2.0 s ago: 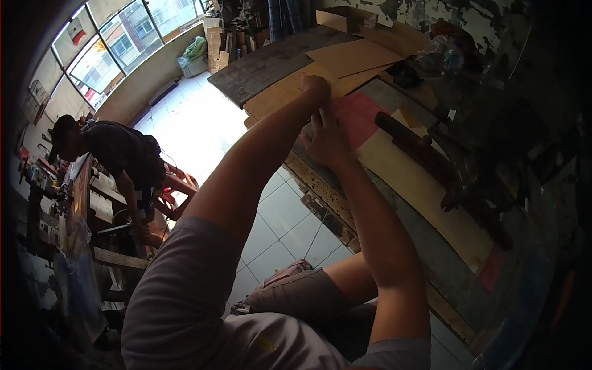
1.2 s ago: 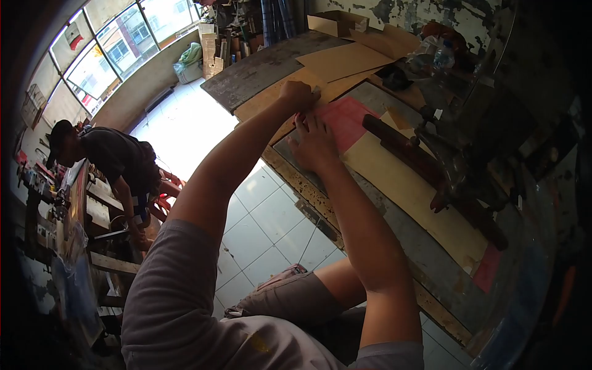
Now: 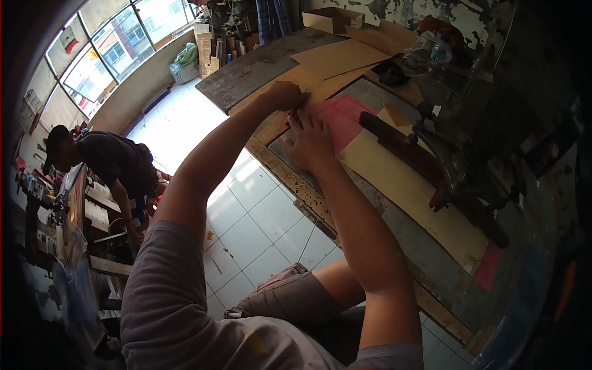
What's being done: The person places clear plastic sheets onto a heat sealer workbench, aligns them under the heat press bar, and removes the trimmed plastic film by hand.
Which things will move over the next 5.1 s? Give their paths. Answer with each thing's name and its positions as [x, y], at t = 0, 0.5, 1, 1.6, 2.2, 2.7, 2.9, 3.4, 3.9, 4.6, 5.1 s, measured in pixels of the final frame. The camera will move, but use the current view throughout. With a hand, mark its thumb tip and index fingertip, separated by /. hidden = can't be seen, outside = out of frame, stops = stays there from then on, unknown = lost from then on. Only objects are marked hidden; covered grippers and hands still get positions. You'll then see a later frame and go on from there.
red utility knife: [305, 97] [299, 96] [297, 91] [295, 93] [294, 96] stops
left hand: [308, 96]/[290, 107] [302, 102]/[284, 108] [293, 93]/[282, 93] [287, 93]/[284, 91] [285, 95]/[285, 89] [288, 96]/[285, 91] [289, 96]/[286, 92] [289, 97]/[285, 94] [290, 96]/[284, 93] [288, 97]/[286, 94] [272, 91]/[273, 88]
right hand: [286, 137]/[295, 114] [286, 136]/[295, 113] [286, 136]/[294, 115] [283, 137]/[289, 124] [272, 159]/[276, 147] [304, 273]/[330, 254] [336, 299]/[370, 289] [407, 300]/[432, 298] stops

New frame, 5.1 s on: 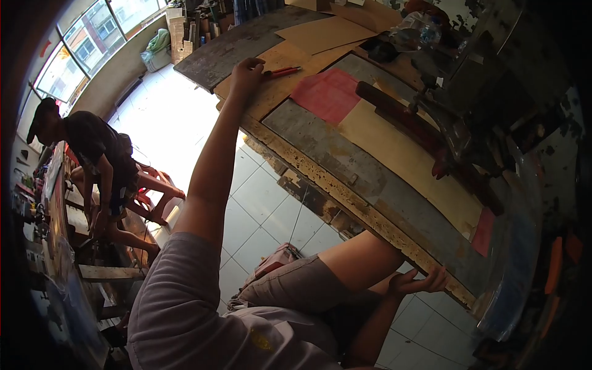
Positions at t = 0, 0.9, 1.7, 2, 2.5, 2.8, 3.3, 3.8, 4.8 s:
left hand: [261, 65]/[262, 62] [288, 86]/[281, 70] [284, 81]/[278, 67] [281, 74]/[279, 68] [280, 74]/[276, 71] [280, 80]/[279, 67] [280, 79]/[279, 68] [275, 74]/[277, 66] [273, 73]/[272, 65]

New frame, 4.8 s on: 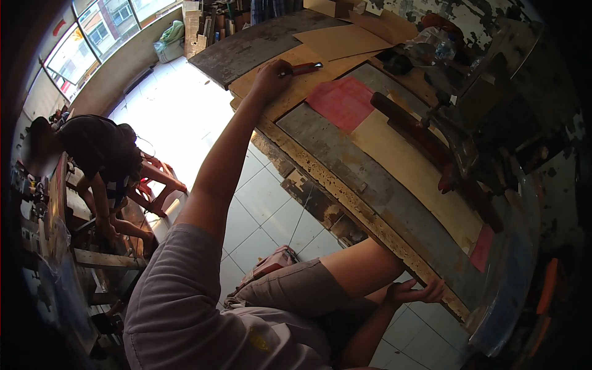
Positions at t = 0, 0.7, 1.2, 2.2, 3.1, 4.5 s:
left hand: [290, 75]/[289, 68] [290, 75]/[289, 68] [295, 78]/[295, 69] [297, 81]/[295, 72] [295, 81]/[295, 71] [299, 84]/[298, 74]

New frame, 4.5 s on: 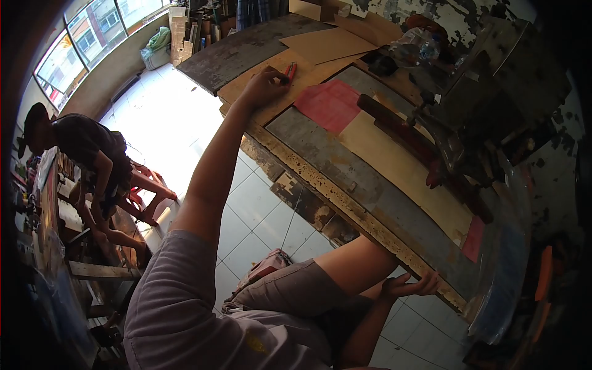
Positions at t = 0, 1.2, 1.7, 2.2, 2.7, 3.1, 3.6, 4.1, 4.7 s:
clear plastic sheet: hidden [511, 283] [505, 289] [509, 308] [505, 360] hidden [463, 357] [481, 355] outside
left hand: [287, 88]/[285, 78] [286, 86]/[287, 79] [285, 84]/[285, 77] [284, 84]/[284, 77] [310, 102]/[306, 84] outside [425, 323]/[443, 304] [412, 338]/[439, 322] outside/[439, 353]
right hand: [410, 274]/[429, 271] [491, 318]/[503, 320] [489, 315]/[492, 312] unknown

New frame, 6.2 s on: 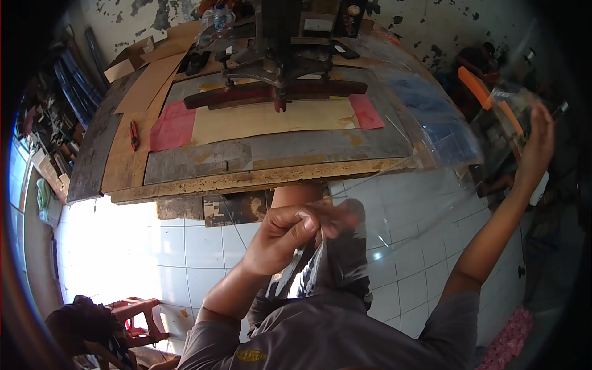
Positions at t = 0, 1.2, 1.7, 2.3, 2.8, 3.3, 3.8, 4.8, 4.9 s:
clear plastic sheet: [416, 190] [343, 224] [343, 230] [344, 234] [337, 218] [303, 168] [293, 170] [300, 172] [300, 171]
left hand: [311, 221]/[327, 236] [307, 181]/[323, 203] [347, 213]/[353, 200] [334, 214]/[346, 195] [318, 212]/[317, 190] [237, 136]/[233, 124] [236, 138]/[227, 124] stops
right hand: [536, 110]/[537, 103] [408, 206]/[406, 200] [409, 180]/[404, 167] [354, 207]/[353, 184] [360, 174]/[356, 166] [359, 105]/[356, 111] [353, 116]/[351, 121] [357, 114]/[353, 120] [357, 114]/[353, 120]

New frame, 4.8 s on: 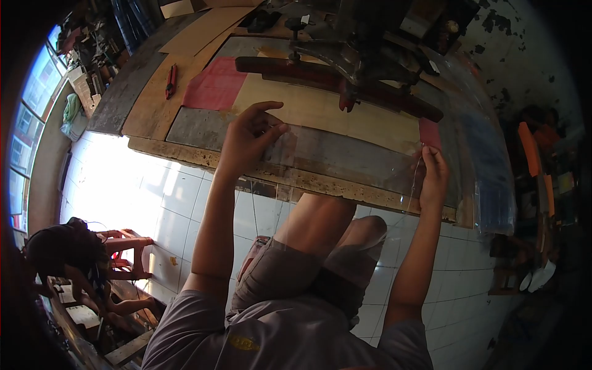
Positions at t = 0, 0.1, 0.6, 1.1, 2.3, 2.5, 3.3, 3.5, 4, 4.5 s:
clear plastic sheet: [344, 190] [345, 190] [344, 190] [346, 191] [347, 193] [346, 193] [346, 194] [346, 193] [346, 194] [344, 217]
right hand: [426, 148]/[419, 151] [427, 147]/[419, 151] [423, 147]/[417, 149] [422, 147]/[416, 149] [421, 147]/[416, 149] [421, 147]/[416, 150] [420, 148]/[415, 149] [420, 148]/[415, 150] [421, 147]/[415, 149] [443, 175]/[438, 174]

